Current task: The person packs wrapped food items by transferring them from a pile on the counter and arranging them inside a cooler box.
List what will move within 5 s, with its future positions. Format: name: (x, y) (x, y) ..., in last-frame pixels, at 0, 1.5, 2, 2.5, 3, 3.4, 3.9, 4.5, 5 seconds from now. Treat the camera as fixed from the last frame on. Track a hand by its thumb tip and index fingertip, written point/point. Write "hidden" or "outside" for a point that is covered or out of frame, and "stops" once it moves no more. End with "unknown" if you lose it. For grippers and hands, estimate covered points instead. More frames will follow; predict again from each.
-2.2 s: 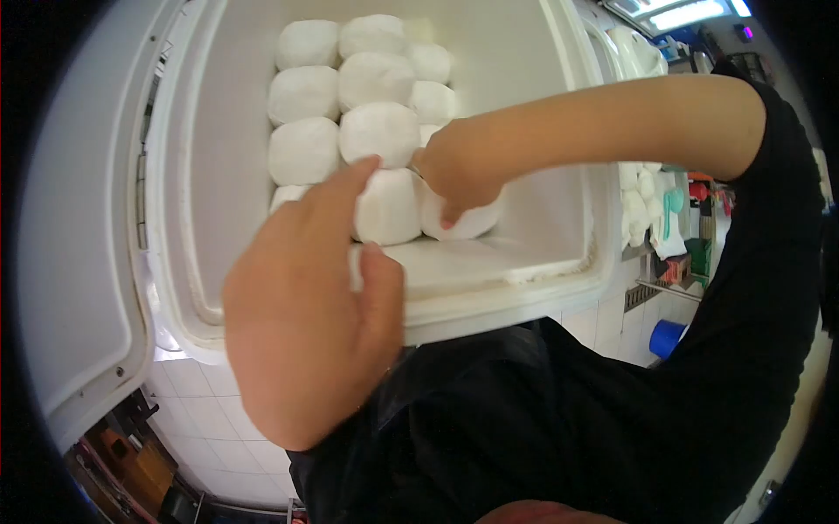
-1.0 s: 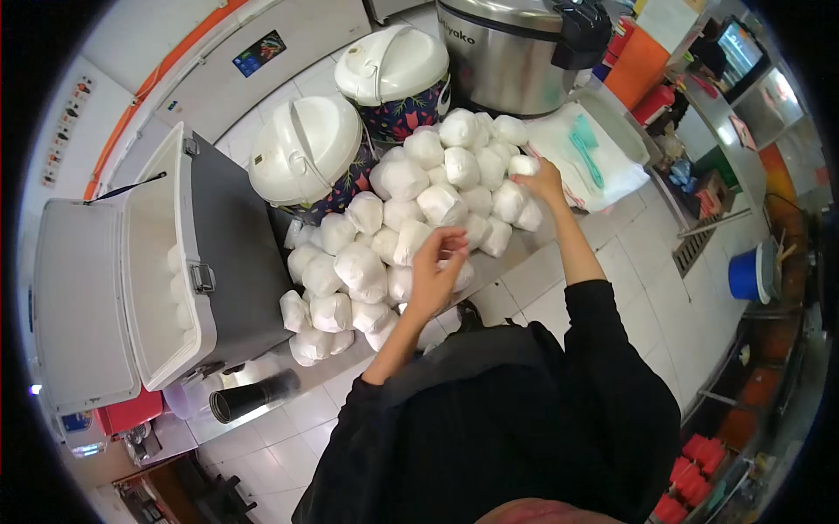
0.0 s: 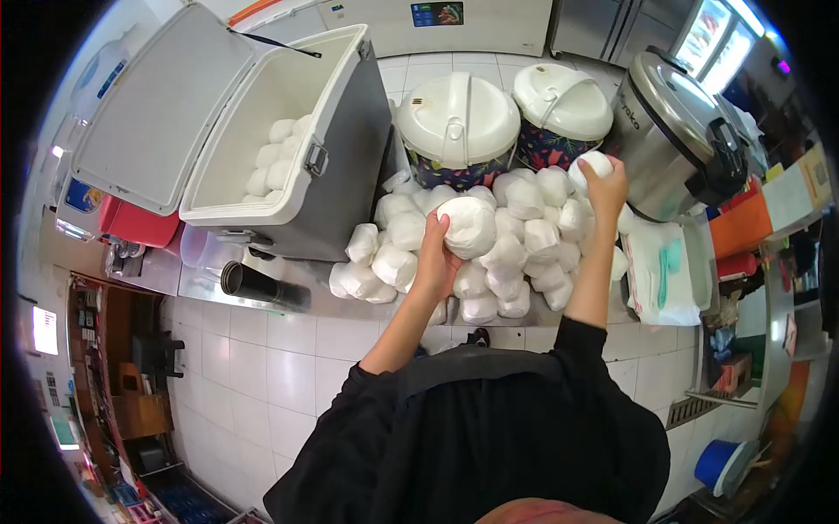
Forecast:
white wrapped food ball: (591, 172) (313, 175) (327, 181) hidden hidden hidden hidden hidden (316, 178)
white wrapped food ball: hidden hidden hidden hidden (587, 222) (558, 253) (562, 221) (451, 212) (232, 214)
white wrapped food ball: hidden hidden hidden hidden (645, 208) (622, 214) (645, 211) (477, 225) (216, 242)
left hand: (439, 213)/(455, 202) (218, 185)/(226, 171) (223, 192)/(233, 170) (208, 184)/(203, 167) (576, 236)/(565, 200) (560, 245)/(555, 227) (573, 225)/(551, 203) (477, 239)/(444, 186) (273, 257)/(220, 200)
right hand: (573, 164)/(598, 158) (313, 176)/(322, 186) (333, 185)/(340, 175) (551, 178)/(554, 152) (582, 247)/(593, 197) (618, 201)/(632, 216) (629, 204)/(653, 205) (455, 212)/(479, 182) (242, 275)/(234, 184)

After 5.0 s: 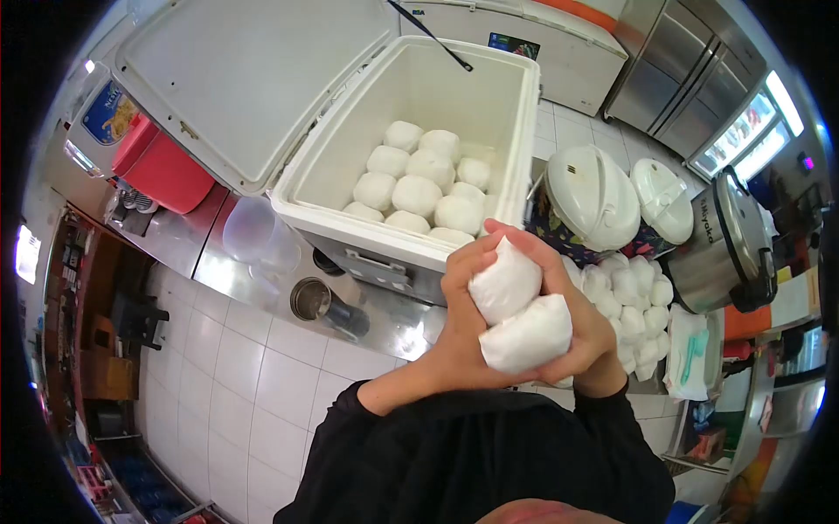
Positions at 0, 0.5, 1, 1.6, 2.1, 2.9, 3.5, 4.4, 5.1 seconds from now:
white wrapped food ball: (527, 334) (461, 160) (468, 180) stops
white wrapped food ball: hidden hidden hidden hidden (658, 366) (648, 377) (624, 361) hidden hidden
white wrapped food ball: hidden hidden hidden hidden (640, 354) (640, 354) (658, 359) (454, 105) (467, 134)
left hand: (549, 350)/(497, 256) (343, 169)/(302, 132) (340, 171)/(310, 135) (340, 168)/(317, 137) (495, 288)/(478, 273) (657, 399)/(655, 368) (640, 364)/(628, 345) (364, 179)/(316, 126) (344, 176)/(322, 144)
right hand: (535, 377)/(509, 236) (471, 171)/(448, 143) (470, 184)/(459, 191) (473, 187)/(481, 165) (683, 353)/(688, 346) (671, 374)/(662, 366) (656, 363)/(658, 352) (480, 132)/(439, 95) (511, 132)/(499, 129)

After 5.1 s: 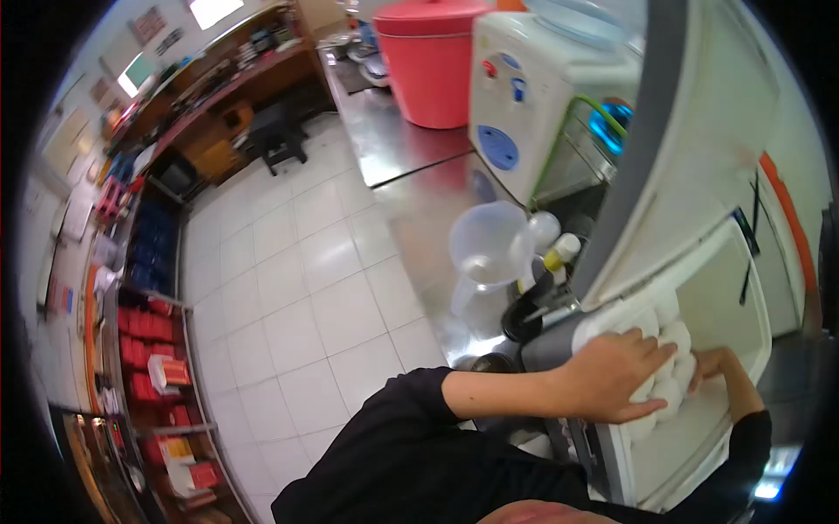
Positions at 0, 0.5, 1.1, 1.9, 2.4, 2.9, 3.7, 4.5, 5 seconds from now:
white wrapped food ball: hidden hidden outside outside outside outside (601, 354) (608, 364) (608, 364)
left hand: (656, 402)/(669, 343) (661, 379)/(678, 343) outside outside outside outside (632, 381)/(613, 326) (560, 491)/(553, 483) outside
right hand: (712, 378)/(706, 357) (702, 382)/(709, 361) outside outside outside outside (609, 364)/(609, 336) (680, 504)/(710, 470) outside

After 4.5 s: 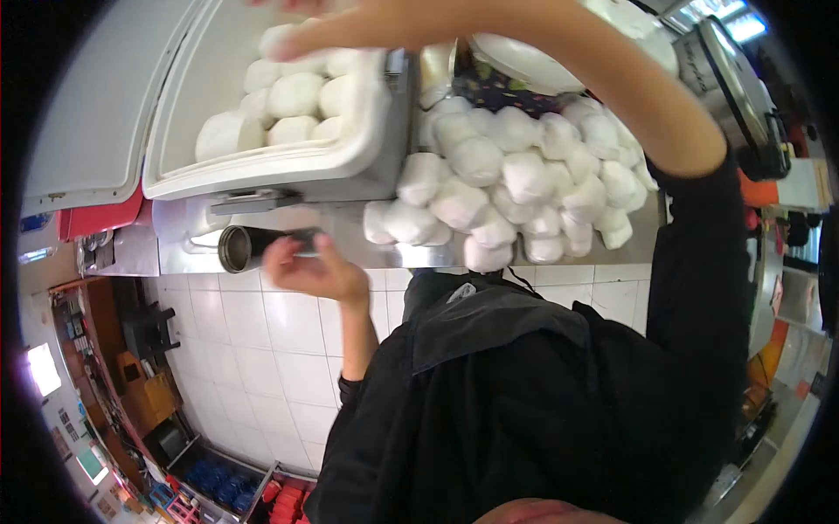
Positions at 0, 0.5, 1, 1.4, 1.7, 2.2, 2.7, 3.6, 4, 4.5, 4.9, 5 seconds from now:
white wrapped food ball: hidden (609, 209) (596, 200) (576, 195) (460, 135) (272, 129) (272, 129) (272, 129) (269, 131) (270, 4) (264, 30) (257, 35)
white wrapped food ball: hidden (655, 203) (678, 213) (736, 270) hidden (161, 66) (163, 82) (206, 61) (171, 64) (244, 44) (256, 56) (263, 58)
white wrapped food ball: hidden hidden hidden hidden hidden (226, 89) (240, 100) stops
left hand: (319, 235)/(283, 244) (598, 229)/(596, 205) (610, 218)/(598, 184) (599, 211)/(581, 174) (473, 184)/(419, 100) (147, 107)/(147, 96) (152, 107)/(146, 93) (161, 102)/(165, 81) (157, 106)/(158, 81) (242, 69)/(258, 48) (242, 81)/(252, 74) (239, 79)/(250, 80)
right hand: (295, 64)/(280, 10) (617, 205)/(633, 175) (637, 191)/(632, 170) (672, 223)/(647, 173) (583, 271)/(511, 128) (184, 74)/(212, 57) (201, 88)/(221, 73) (246, 74)/(252, 55) (285, 152)/(286, 121) (260, 4)/(264, 4) (260, 29)/(266, 18) (260, 43)/(266, 36)

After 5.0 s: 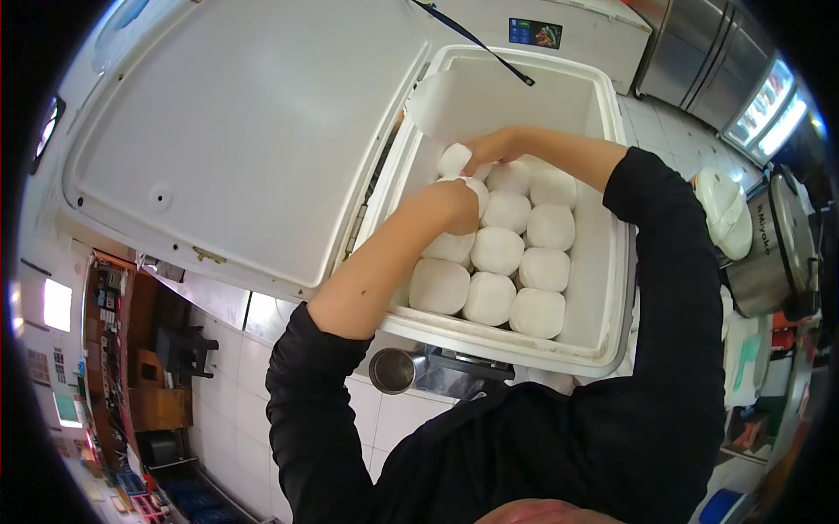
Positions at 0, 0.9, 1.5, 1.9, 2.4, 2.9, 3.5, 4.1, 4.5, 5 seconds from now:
white wrapped food ball: hidden hidden (683, 353) (679, 353) (691, 350) (702, 380) (537, 295) (502, 303) (488, 306) (494, 296)
white wrapped food ball: hidden hidden (702, 349) (721, 375) (717, 388) (723, 398) (635, 330) (494, 285) (513, 275) (550, 299)
left hand: (456, 218)/(456, 216) (597, 448)/(595, 440) (688, 375)/(688, 351) (678, 371)/(688, 354) (703, 359)/(698, 344) (712, 413)/(721, 381) (552, 359)/(476, 296) (441, 281)/(459, 276) (449, 296)/(482, 289) (452, 298)/(474, 293)
right hand: (465, 175)/(456, 161) (732, 357)/(729, 329) (701, 342)/(703, 340) (726, 379)/(717, 364) (719, 394)/(712, 372) (726, 409)/(715, 376) (648, 356)/(591, 294) (485, 294)/(473, 279) (514, 285)/(502, 278) (568, 309)/(571, 290)

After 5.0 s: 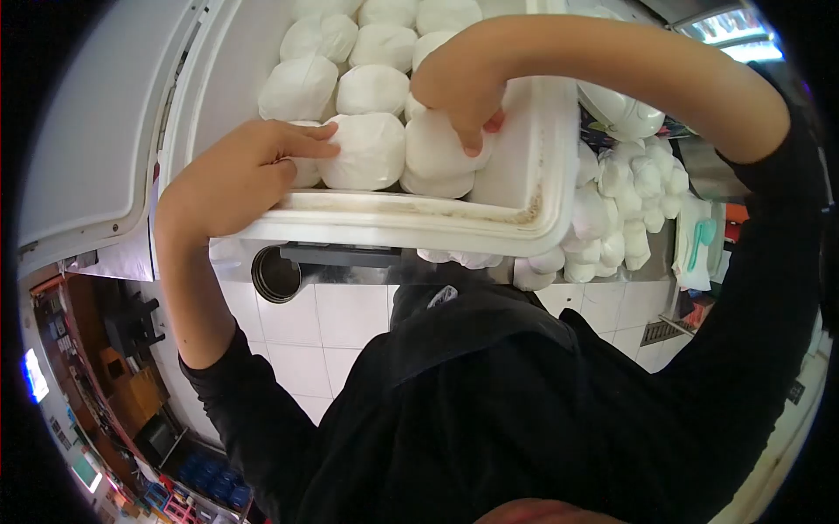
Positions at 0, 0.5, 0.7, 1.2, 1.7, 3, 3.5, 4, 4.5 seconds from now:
white wrapped food ball: (446, 143) (441, 159) (441, 159) (441, 159) (441, 159) (441, 159) (441, 159) (441, 159) hidden
white wrapped food ball: hidden hidden hidden (657, 174) (697, 218) hidden (327, 51) (378, 79) hidden
white wrapped food ball: hidden hidden hidden (678, 178) (725, 239) (345, 57) (449, 95) (438, 94) hidden
left hand: (287, 165)/(327, 150) (227, 132)/(236, 86) (501, 349)/(505, 315) (656, 199)/(656, 159) (694, 236)/(707, 199) (227, 122)/(136, 86) (296, 95)/(301, 18) (361, 91)/(375, 45) (692, 289)/(699, 256)
right hand: (476, 156)/(479, 130) (574, 137)/(549, 87) (717, 198)/(716, 171) (671, 186)/(679, 175) (722, 259)/(725, 224) (357, 68)/(355, 50) (466, 96)/(461, 67) (651, 106)/(639, 80) (669, 187)/(676, 177)

